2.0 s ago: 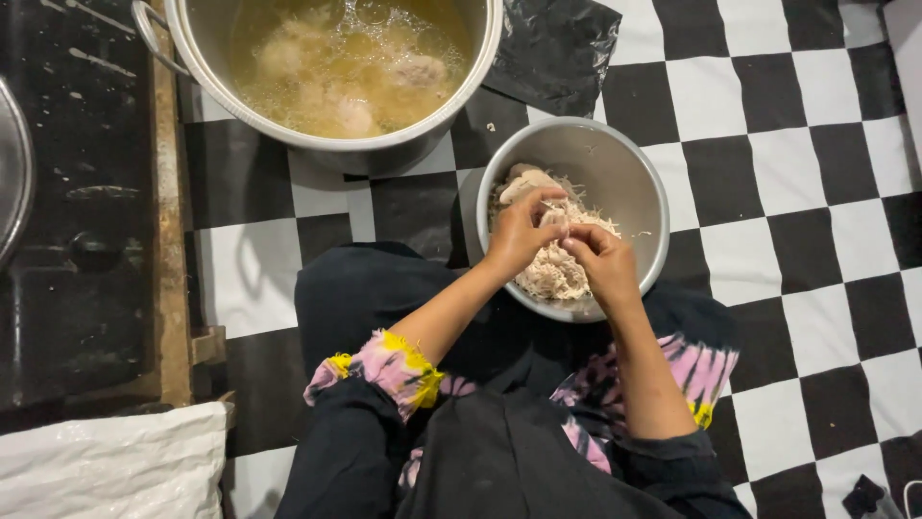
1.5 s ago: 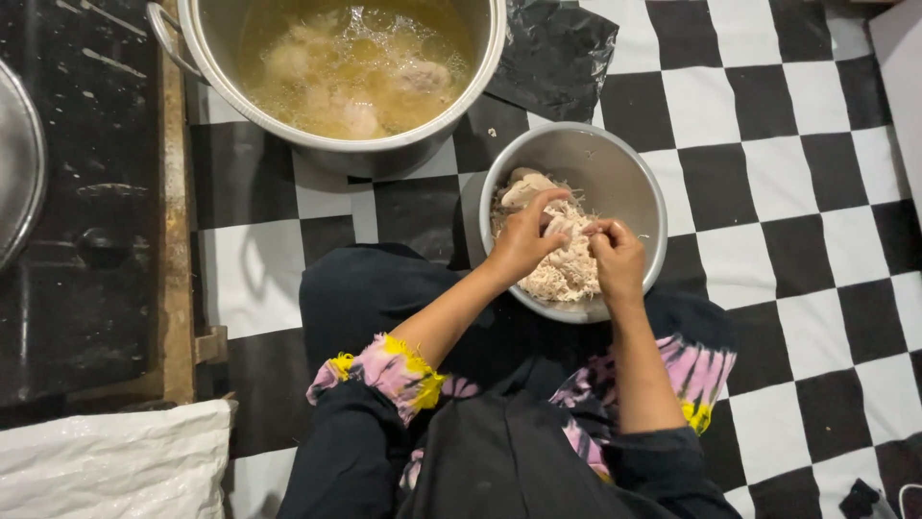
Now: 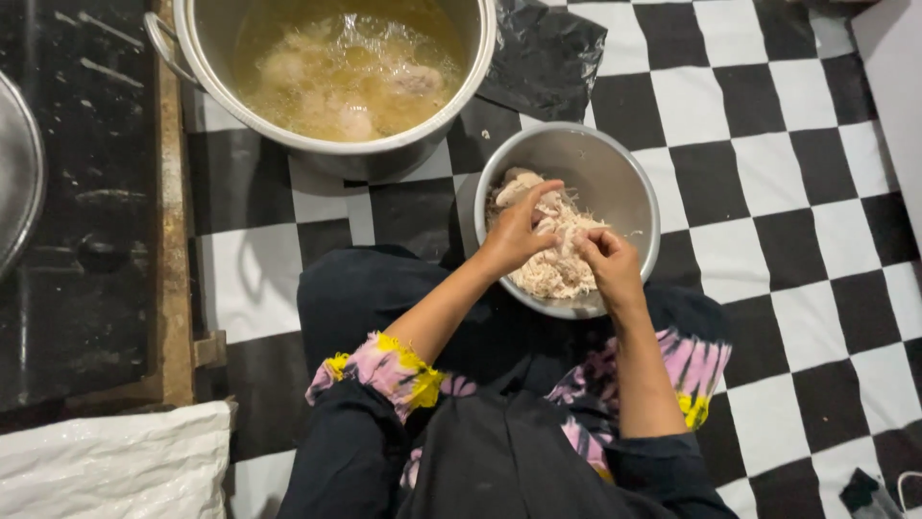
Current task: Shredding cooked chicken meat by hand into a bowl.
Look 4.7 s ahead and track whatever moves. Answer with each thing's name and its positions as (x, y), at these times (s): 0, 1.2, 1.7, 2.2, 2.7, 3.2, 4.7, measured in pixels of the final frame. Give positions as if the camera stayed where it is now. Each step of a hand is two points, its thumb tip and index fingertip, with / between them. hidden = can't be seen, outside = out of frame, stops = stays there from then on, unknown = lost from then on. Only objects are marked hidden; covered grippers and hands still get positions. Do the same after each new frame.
right hand: (578, 245)/(578, 242) (574, 243)/(580, 230) stops

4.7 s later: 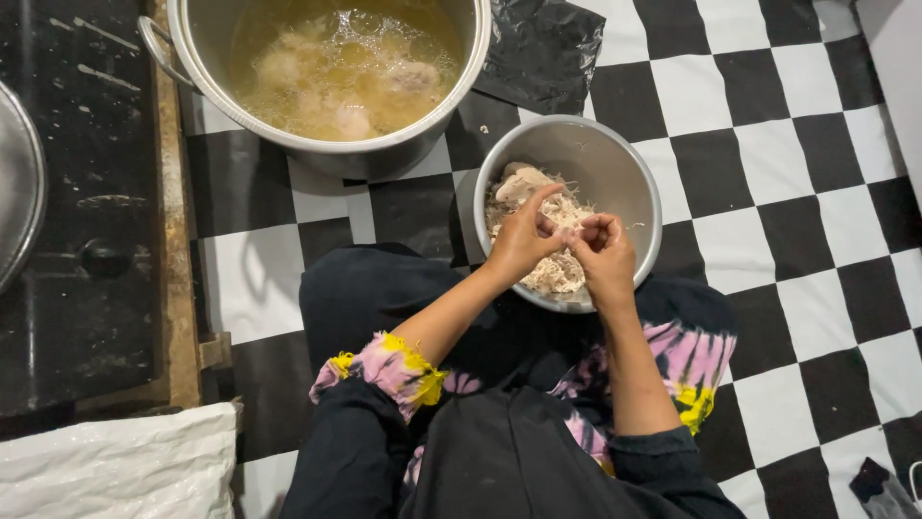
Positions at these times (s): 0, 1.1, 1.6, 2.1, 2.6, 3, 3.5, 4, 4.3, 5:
piece of cooked chicken: (568, 234) (562, 234) (563, 229) (565, 224) (573, 216) (587, 220) (634, 200) (661, 191) (664, 157) (612, 143)
left hand: (563, 239)/(559, 187) (560, 238)/(559, 184) (560, 237)/(559, 181) (566, 235)/(566, 176) (573, 226)/(569, 160) (590, 224)/(582, 163) (633, 196)/(636, 126) (665, 191)/(674, 103) (666, 170)/(669, 81) (611, 152)/(601, 70)
right hand: (566, 239)/(585, 226) (564, 249)/(573, 236) (565, 240)/(572, 227) (568, 237)/(571, 220) (572, 232)/(581, 216) (590, 232)/(599, 216) (650, 202)/(651, 192) (665, 200)/(673, 181) (662, 168)/(675, 148) (619, 154)/(625, 129)

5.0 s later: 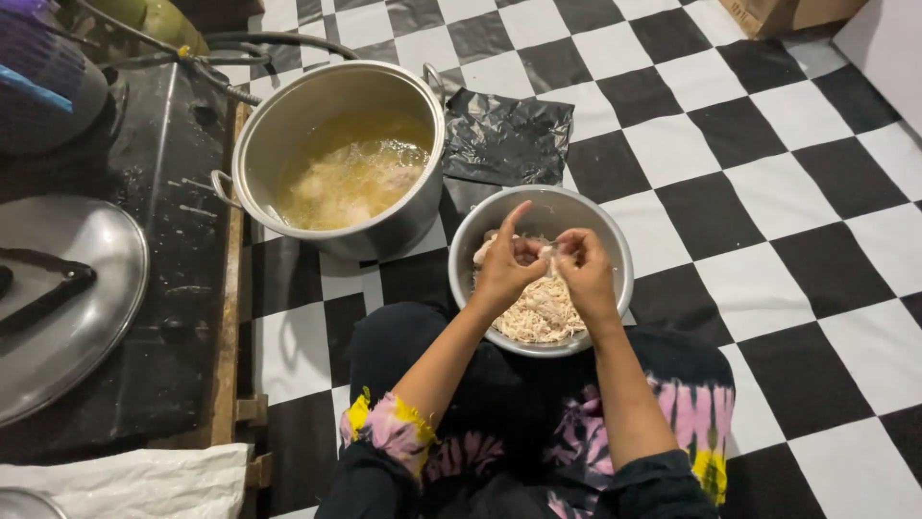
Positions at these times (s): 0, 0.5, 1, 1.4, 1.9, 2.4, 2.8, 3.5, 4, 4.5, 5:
piece of cooked chicken: (549, 255) (550, 264) (549, 269) (549, 268) (550, 272) (545, 270) (548, 273) stops
left hand: (546, 263)/(523, 203) (544, 273)/(521, 209) (541, 273)/(522, 209) (540, 273)/(518, 209) (543, 277)/(526, 213) (538, 273)/(524, 213) (541, 274)/(522, 214) (540, 280)/(522, 218) (541, 280)/(525, 222) stops
right hand: (561, 262)/(559, 242) (567, 269)/(562, 255) (566, 272)/(560, 266) (568, 271)/(559, 266) (563, 273)/(559, 266) (551, 279)/(555, 269) (566, 274)/(559, 266) (550, 283)/(555, 270) (556, 280)/(555, 265) stops

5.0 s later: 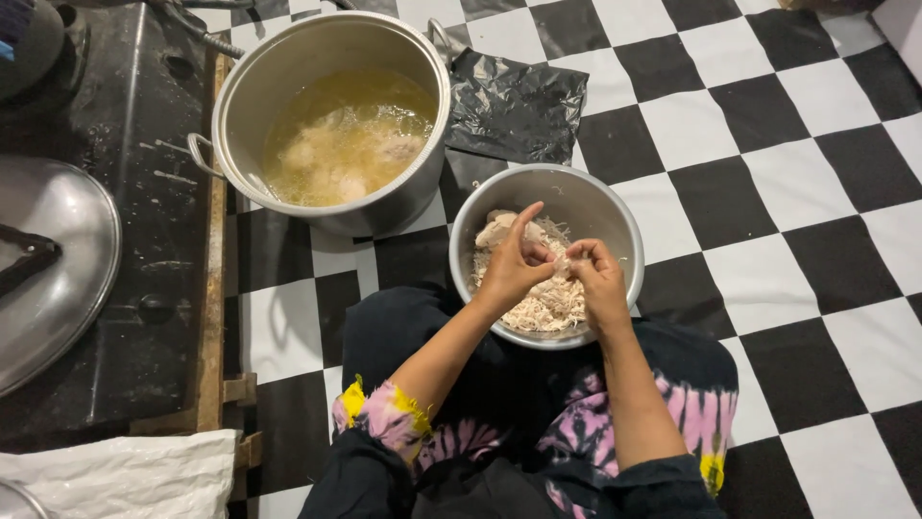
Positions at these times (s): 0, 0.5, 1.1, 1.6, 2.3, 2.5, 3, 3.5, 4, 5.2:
piece of cooked chicken: hidden hidden hidden (558, 288) (554, 280) (557, 269) (554, 273) stops
left hand: (556, 270)/(540, 204) (552, 270)/(535, 203) (553, 271)/(535, 199) (536, 288)/(564, 267) (541, 285)/(538, 230) (530, 269)/(520, 220) (556, 280)/(557, 252) (555, 279)/(555, 257) (554, 282)/(544, 241) (555, 282)/(539, 232)
right hand: (568, 264)/(567, 252) (569, 266)/(563, 258) (555, 276)/(562, 257) (583, 280)/(579, 269) (558, 292)/(557, 267) (574, 285)/(576, 258) (556, 279)/(559, 263) (563, 285)/(567, 274) (568, 276)/(566, 263) (563, 287)/(566, 269)

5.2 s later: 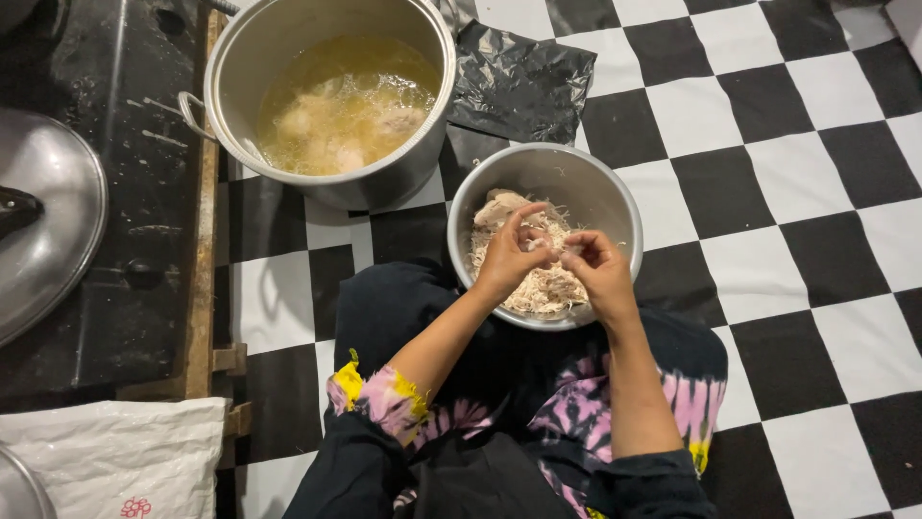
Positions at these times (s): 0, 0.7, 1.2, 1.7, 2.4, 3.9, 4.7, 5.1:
left hand: (556, 255)/(543, 203) (541, 256)/(535, 206) (549, 252)/(533, 202) (544, 254)/(530, 201) (553, 251)/(555, 234) (556, 257)/(554, 216) (549, 256)/(542, 207) (551, 258)/(543, 205)

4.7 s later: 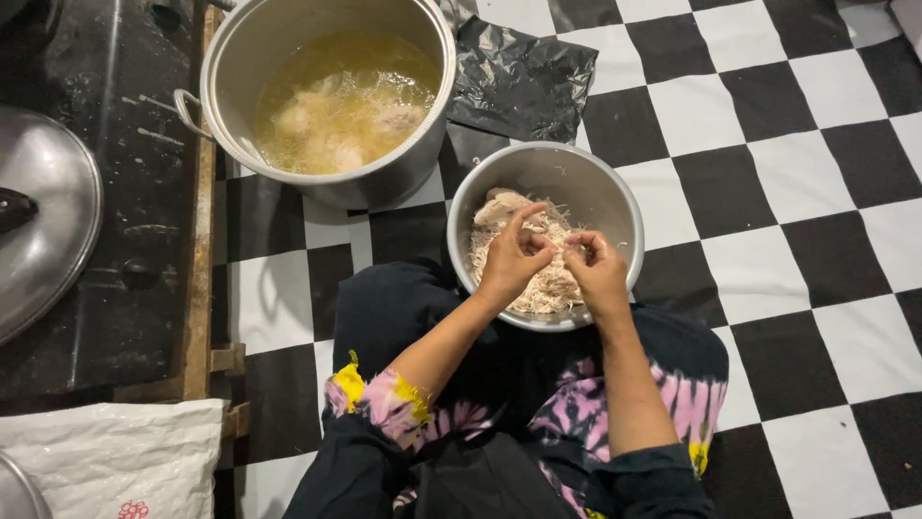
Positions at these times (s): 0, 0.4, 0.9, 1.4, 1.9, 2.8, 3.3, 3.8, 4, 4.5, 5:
piece of cooked chicken: hidden hidden hidden (548, 247) (560, 265) (548, 251) (542, 247) (553, 251) stops
left hand: (550, 255)/(543, 206) (552, 257)/(545, 204) (513, 248)/(530, 224) (541, 253)/(545, 217) (550, 281)/(568, 256) (541, 257)/(539, 211) (536, 242)/(535, 207) (549, 258)/(546, 215) (550, 248)/(536, 207) stops

